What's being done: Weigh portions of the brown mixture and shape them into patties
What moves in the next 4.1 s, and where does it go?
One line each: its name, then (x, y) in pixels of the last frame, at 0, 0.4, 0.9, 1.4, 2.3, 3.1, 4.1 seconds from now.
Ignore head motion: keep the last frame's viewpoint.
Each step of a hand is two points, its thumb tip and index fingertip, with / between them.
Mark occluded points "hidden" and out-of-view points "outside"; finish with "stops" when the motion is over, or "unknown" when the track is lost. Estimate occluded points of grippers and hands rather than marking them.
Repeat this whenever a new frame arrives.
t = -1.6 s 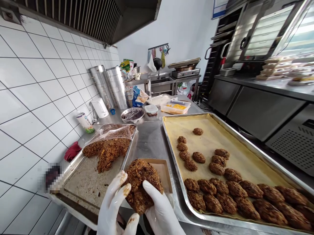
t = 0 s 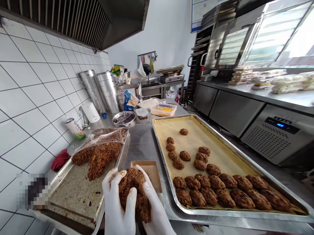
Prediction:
large lump of brown mixture: (134, 193) (141, 207) (147, 214) (153, 215) (160, 216) (199, 217) outside
small brown patty: hidden hidden hidden hidden (132, 201) (148, 181) (148, 181)
left hand: (130, 189)/(125, 175) (139, 199)/(140, 186) (140, 202)/(141, 210) (142, 193)/(140, 194) (141, 203)/(139, 199) (137, 174)/(141, 168) outside/(180, 228)
right hand: (144, 179)/(138, 169) (149, 188)/(140, 182) (158, 191)/(139, 189) (162, 212)/(152, 184) (172, 205)/(159, 188) (218, 208)/(204, 199) outside/(184, 229)

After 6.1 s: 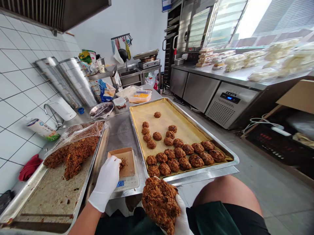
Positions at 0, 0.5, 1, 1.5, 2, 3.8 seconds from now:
large lump of brown mixture: (160, 203) (160, 205) (161, 206) (158, 212) (156, 214) (161, 206)
left hand: (117, 164)/(123, 163) (126, 197)/(131, 193) (135, 208)/(141, 210) (138, 203)/(144, 194) (133, 203)/(138, 202) (119, 169)/(124, 158)
right hand: (176, 191)/(158, 187) (175, 192)/(160, 192) (172, 193)/(154, 193) (174, 198)/(151, 189) (172, 199)/(148, 191) (172, 189)/(152, 189)

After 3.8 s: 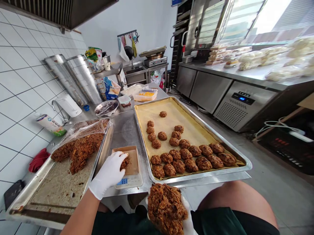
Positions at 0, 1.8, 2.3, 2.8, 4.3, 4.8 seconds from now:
large lump of brown mixture: (166, 208) (165, 203) stops
small brown patty: (124, 162) (106, 179) (103, 182) (110, 180) (108, 186) (110, 188)
left hand: (123, 167)/(129, 156) (106, 168)/(110, 170) (109, 173)/(108, 168) (108, 170)/(112, 167) (111, 176)/(112, 176) (112, 171)/(115, 178)
right hand: (178, 191)/(157, 190) (175, 188)/(161, 185) (172, 188)/(158, 187) (170, 187)/(156, 186) (170, 188)/(155, 188) (169, 188)/(159, 186)

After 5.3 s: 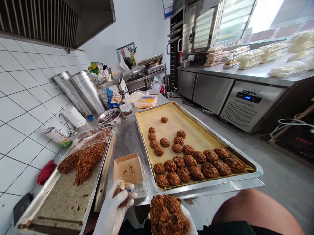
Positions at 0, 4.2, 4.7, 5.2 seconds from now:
small brown patty: (121, 196) (175, 118) stops
left hand: (125, 188)/(124, 185) (106, 164)/(109, 161) (107, 191)/(110, 188) unknown

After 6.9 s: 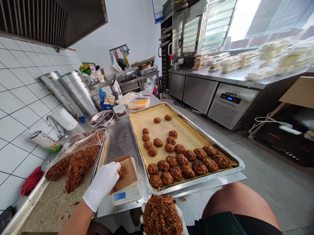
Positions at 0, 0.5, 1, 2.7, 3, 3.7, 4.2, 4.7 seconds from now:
large lump of brown mixture: (161, 215) (162, 219) (164, 224) (163, 219) stops
small brown patty: (121, 172) (119, 174) (119, 174) (115, 169) (102, 176) (112, 189) (108, 196) (113, 197)
left hand: (115, 171)/(118, 172) (143, 206)/(151, 202) (152, 218)/(156, 222) (120, 161)/(122, 165) (106, 164)/(107, 170) (110, 179)/(114, 176) (116, 187)/(114, 183) (112, 180)/(116, 185)
right hand: (164, 203)/(151, 194) (169, 201)/(152, 201) unknown

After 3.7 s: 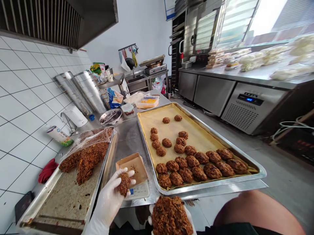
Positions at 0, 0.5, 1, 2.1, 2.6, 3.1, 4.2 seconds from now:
large lump of brown mixture: (171, 217) (172, 216) (173, 217) (174, 217) (179, 218) (185, 220) (160, 225)
small brown patty: (123, 183) (119, 190) (124, 191) (129, 190) (151, 170) (194, 136) (194, 136)
left hand: (121, 174)/(124, 172) (126, 183)/(124, 178) (122, 175)/(126, 181) (126, 180)/(129, 180) (157, 167)/(154, 165) (164, 124)/(167, 123) (172, 224)/(169, 209)

